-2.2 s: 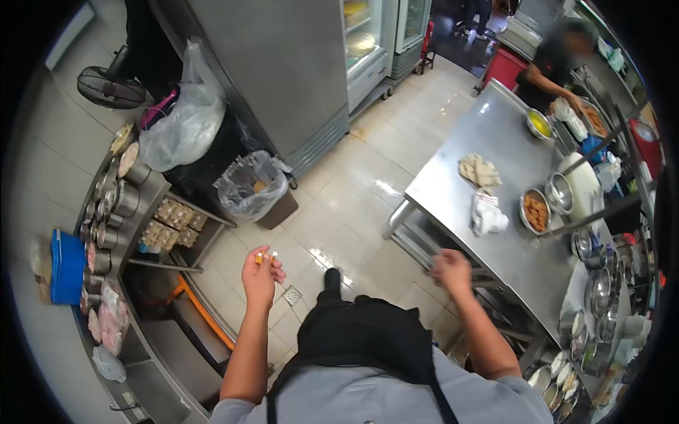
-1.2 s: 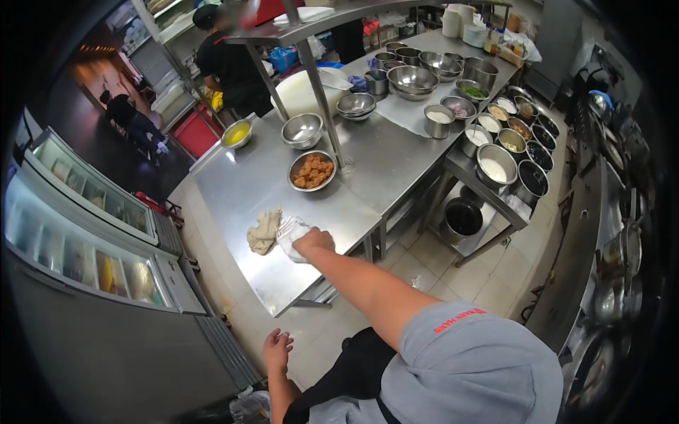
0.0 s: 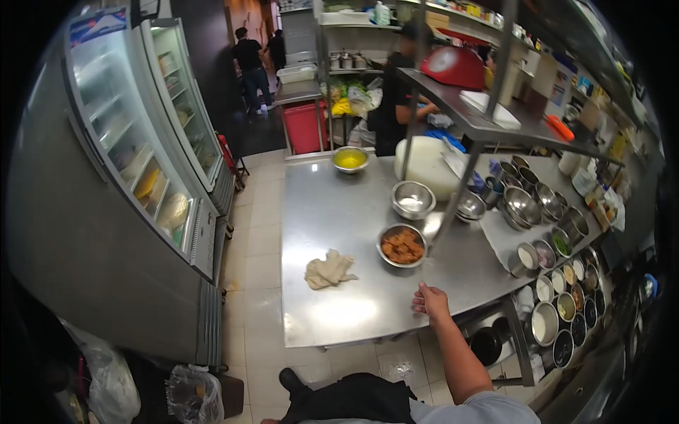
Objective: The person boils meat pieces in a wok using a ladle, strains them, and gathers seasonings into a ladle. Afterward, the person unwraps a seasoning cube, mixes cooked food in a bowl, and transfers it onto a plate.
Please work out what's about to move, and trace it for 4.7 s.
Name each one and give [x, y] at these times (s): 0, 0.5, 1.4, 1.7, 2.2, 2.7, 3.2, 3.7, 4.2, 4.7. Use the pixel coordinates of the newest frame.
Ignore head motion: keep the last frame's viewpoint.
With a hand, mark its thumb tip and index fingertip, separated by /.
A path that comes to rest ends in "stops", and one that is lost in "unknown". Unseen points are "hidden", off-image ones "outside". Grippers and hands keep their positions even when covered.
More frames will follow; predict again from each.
steel mixing bowl: [402, 246] [402, 245] [307, 189] [307, 185] [299, 146] [341, 109] [380, 114] [398, 123] [405, 125] [397, 122]
fried meat pieces: [402, 247] [402, 246] [306, 188] [306, 184] [299, 145] [341, 108] [381, 113] [399, 122] [406, 125] [398, 122]
left hand: [282, 407]/[278, 406] [197, 352]/[197, 353] [188, 267]/[189, 268] [205, 223]/[205, 226] [297, 113]/[300, 114] [334, 108]/[332, 110] [376, 110]/[372, 110] [394, 113]/[394, 113] [401, 115]/[401, 116] [398, 112]/[396, 116]
right hand: [422, 283]/[421, 289] [412, 263]/[404, 268] [315, 196]/[314, 198] [315, 192]/[315, 193] [302, 155]/[303, 154] [343, 117]/[343, 117] [392, 120]/[392, 125] [482, 196]/[483, 202] [487, 191]/[489, 199] [475, 180]/[475, 187]

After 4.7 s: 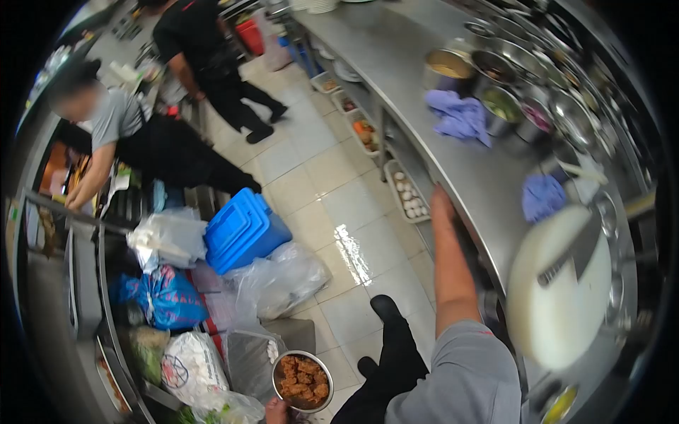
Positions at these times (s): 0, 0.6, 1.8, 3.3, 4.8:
steel mixing bowl: [302, 382] [347, 417] hidden hidden [602, 389]
fried meat pieces: [302, 381] [349, 401] outside outside outside
left hand: [287, 394]/[294, 394] [310, 416]/[316, 414] unknown
right hand: [437, 184]/[445, 184] outside outside outside unknown

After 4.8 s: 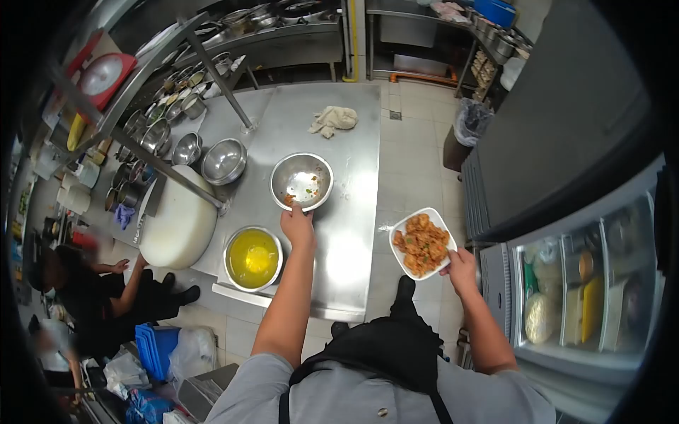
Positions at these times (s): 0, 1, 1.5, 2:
steel mixing bowl: [301, 182] [328, 78] [337, 61] [346, 58]
white square plate: [422, 244] [371, 96] [359, 103] [359, 103]
fried meat pieces: [422, 244] [370, 98] [359, 100] [359, 100]
left hand: [294, 202]/[298, 207] [316, 93]/[320, 99] [326, 73]/[327, 79] [345, 66]/[336, 65]
right hand: [450, 251]/[446, 260] [391, 94]/[390, 100] [340, 72]/[328, 64] [362, 81]/[352, 83]

